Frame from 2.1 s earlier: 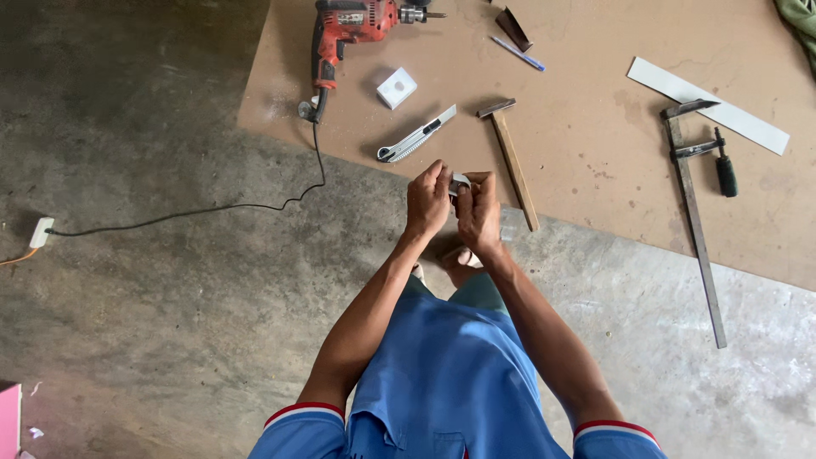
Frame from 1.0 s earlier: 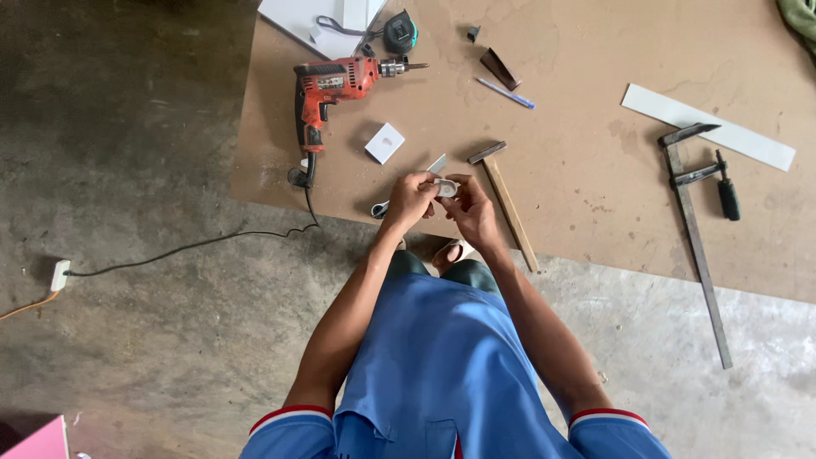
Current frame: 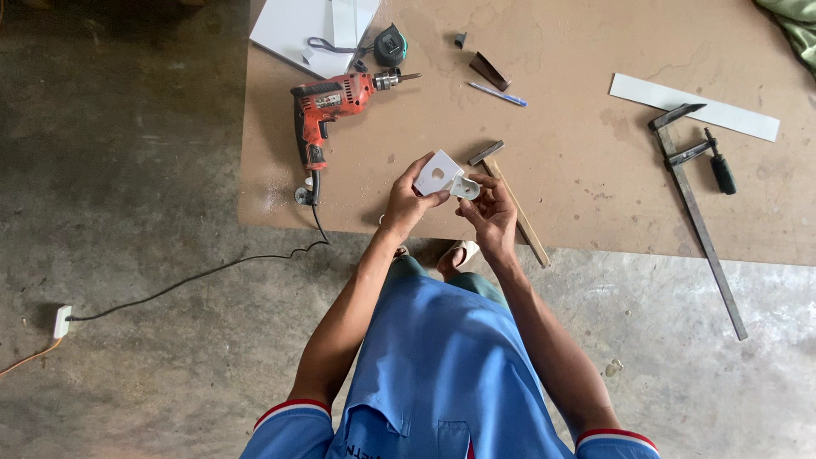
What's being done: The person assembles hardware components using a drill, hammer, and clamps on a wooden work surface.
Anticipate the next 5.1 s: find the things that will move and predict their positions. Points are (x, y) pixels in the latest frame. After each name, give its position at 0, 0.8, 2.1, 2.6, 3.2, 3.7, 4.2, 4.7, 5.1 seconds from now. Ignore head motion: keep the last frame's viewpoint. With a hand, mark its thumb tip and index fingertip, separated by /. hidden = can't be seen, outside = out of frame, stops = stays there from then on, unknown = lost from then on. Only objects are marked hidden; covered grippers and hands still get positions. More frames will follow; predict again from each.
white rectangular block with hole: (437, 173) (426, 111) (419, 45) (453, 46) (449, 64) (432, 74) (426, 75) (431, 65) (451, 73)
small white rounded plastic insert: (465, 189) (455, 125) (472, 49) (494, 49) (498, 69) (490, 56) (486, 58) (486, 51) (490, 73)
left hand: (451, 195)/(434, 157) (431, 124)/(411, 80) (432, 62)/(378, 15) (470, 69)/(409, 7) (442, 90)/(416, 49) (446, 85)/(432, 74) (448, 88)/(426, 72) (440, 72)/(432, 58) (448, 66)/(449, 75)
right hand: (461, 200)/(472, 178) (458, 134)/(455, 104) (473, 47)/(484, 11) (485, 49)/(494, 69) (483, 85)/(481, 79) (478, 68)/(473, 55) (488, 62)/(470, 32) (496, 47)/(464, 29) (513, 59)/(461, 21)

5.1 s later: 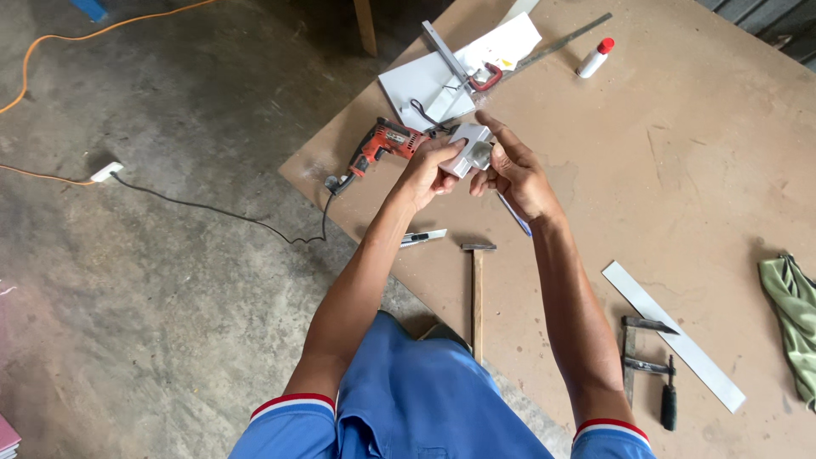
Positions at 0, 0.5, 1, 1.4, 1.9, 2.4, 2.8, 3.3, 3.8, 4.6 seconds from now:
white rectangular block with hole: (465, 148) (506, 154) (497, 155) (485, 148) (485, 149) (495, 158) (502, 162) (480, 179) (444, 197) (437, 205)
small white rounded plastic insert: (481, 153) (513, 183) (531, 170) (515, 159) (507, 165) (515, 172) (514, 176) (489, 186) (448, 193) (442, 202)
left hand: (463, 139)/(464, 149) (504, 151)/(501, 135) (497, 150)/(489, 125) (486, 143)/(478, 114) (486, 152)/(476, 124) (506, 180)/(483, 132) (509, 194)/(490, 136) (501, 203)/(499, 169) (440, 210)/(446, 189) (439, 208)/(441, 200)
right hand: (494, 148)/(483, 115) (522, 169)/(529, 138) (537, 178)/(547, 166) (504, 190)/(512, 162) (520, 160)/(505, 175) (526, 173)/(512, 187) (522, 176)/(508, 189) (491, 181)/(490, 194) (439, 194)/(438, 207) (467, 236)/(493, 243)

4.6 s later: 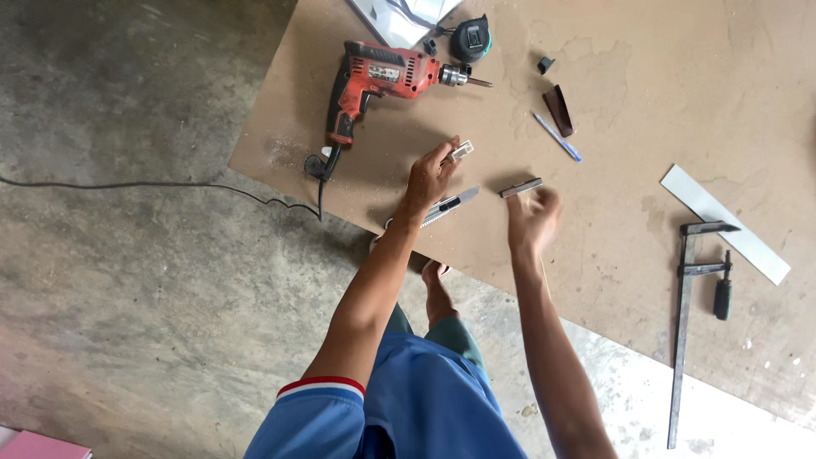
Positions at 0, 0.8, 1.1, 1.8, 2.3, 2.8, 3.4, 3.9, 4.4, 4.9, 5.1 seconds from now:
wooden-handled hammer: (525, 232) (485, 205) (477, 198) (473, 201) (478, 199) (491, 194) (480, 197) (479, 187) (476, 199) (481, 195) (490, 195)
right hand: (507, 192)/(539, 191) (480, 224)/(491, 198) (472, 219)/(484, 186) (468, 217)/(483, 186) (475, 222)/(492, 190) (481, 216)/(505, 181) (474, 220)/(491, 188) (473, 214)/(492, 181) (470, 217)/(485, 186) (475, 213)/(487, 181) (476, 215)/(491, 183)

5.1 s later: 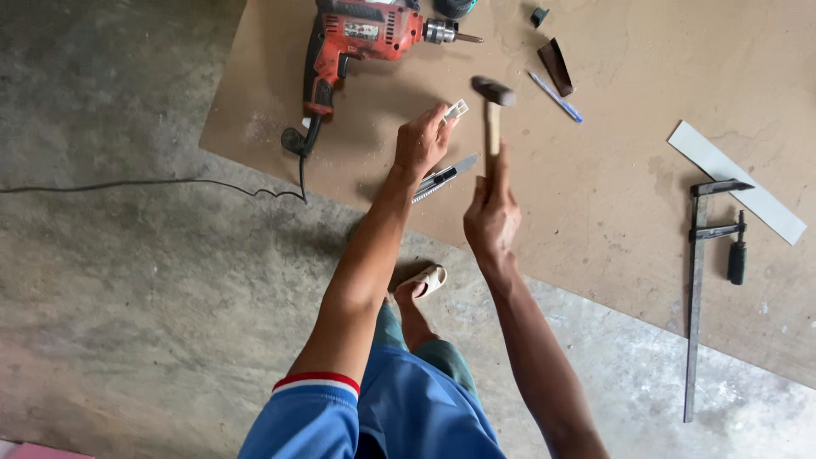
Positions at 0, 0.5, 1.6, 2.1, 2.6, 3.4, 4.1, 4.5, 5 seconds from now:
white rectangular block with hole: (453, 115) (453, 112) (451, 116) (452, 114) (450, 115) (446, 114) (443, 119) (462, 131) (458, 117)
small white rounded plastic insert: (456, 110) (455, 109) (455, 112) (455, 110) (454, 112) (452, 109) (446, 113) (465, 146) (464, 137)
wooden-handled hammer: (492, 153) (481, 144) (492, 155) (482, 146) (501, 149) (489, 143) (473, 157) (536, 206) (531, 219)
left hand: (454, 121)/(448, 114) (453, 118)/(446, 115) (456, 125)/(445, 120) (453, 124)/(444, 116) (455, 126)/(442, 118) (453, 124)/(439, 108) (447, 126)/(440, 112) (453, 151)/(459, 125) (448, 135)/(442, 132)
right hand: (476, 182)/(492, 144) (475, 174)/(488, 136) (480, 183)/(502, 147) (473, 175)/(489, 138) (488, 176)/(514, 142) (481, 173)/(499, 133) (467, 181)/(478, 148) (524, 219)/(544, 200) (517, 221)/(534, 207)

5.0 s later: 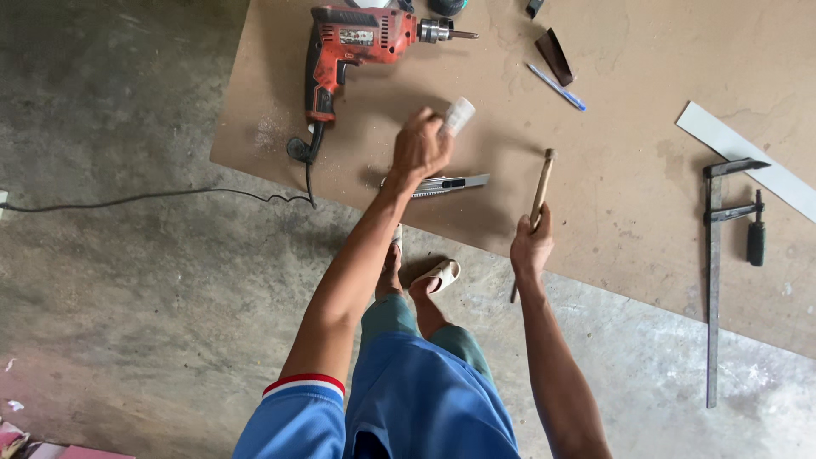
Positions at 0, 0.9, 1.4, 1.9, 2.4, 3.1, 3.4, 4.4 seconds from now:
small white rounded plastic insert: (463, 137) (460, 122) (461, 118) (462, 120) (460, 121) (460, 120) (455, 125) hidden
wooden-handled hammer: (535, 214) (489, 162) (490, 155) (490, 166) (488, 162) (487, 159) (478, 162) (550, 208)
left hand: (447, 136)/(441, 133) (457, 135)/(452, 126) (460, 130)/(455, 117) (459, 130)/(453, 124) (459, 130)/(453, 128) (459, 130)/(453, 130) (458, 131)/(450, 130) (446, 151)/(446, 111)
right hand: (522, 217)/(538, 202) (488, 184)/(495, 149) (487, 183)/(501, 146) (482, 187)/(499, 152) (482, 184)/(496, 149) (482, 182)/(496, 147) (477, 186)/(487, 152) (539, 217)/(561, 193)

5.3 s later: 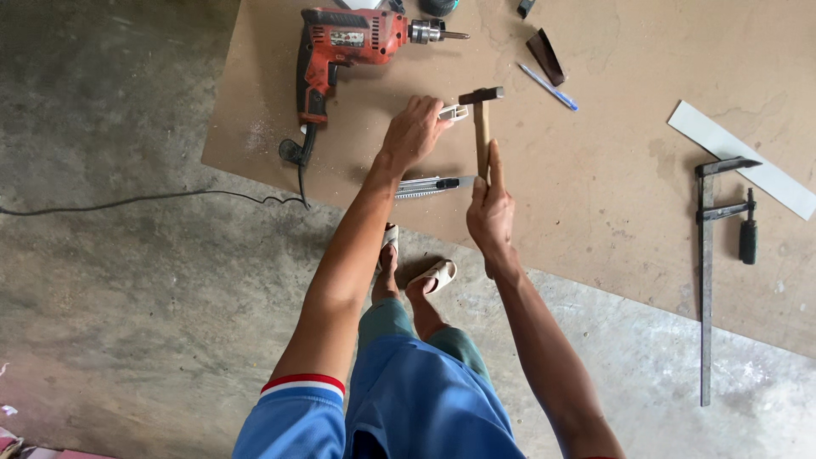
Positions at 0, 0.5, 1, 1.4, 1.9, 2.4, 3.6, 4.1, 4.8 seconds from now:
white rectangular block with hole: (450, 115) (447, 116) (445, 117) (443, 121) (451, 117) (444, 120) (439, 127) (473, 130) (423, 175)
wooden-handled hammer: (483, 159) (470, 160) (466, 158) (464, 164) (486, 167) (470, 159) (547, 201) (553, 234) (553, 234)
left hand: (449, 122)/(442, 111) (451, 127)/(442, 113) (451, 124)/(442, 110) (451, 129)/(441, 113) (454, 128)/(445, 115) (451, 124)/(446, 114) (436, 148)/(435, 105) (490, 160)/(457, 100) (421, 177)/(409, 152)
right hand: (479, 179)/(494, 141) (465, 184)/(478, 148) (462, 183)/(477, 145) (461, 187)/(472, 149) (481, 187)/(499, 153) (468, 184)/(480, 147) (532, 222)/(558, 194) (513, 149)/(503, 146) (423, 187)/(425, 183)

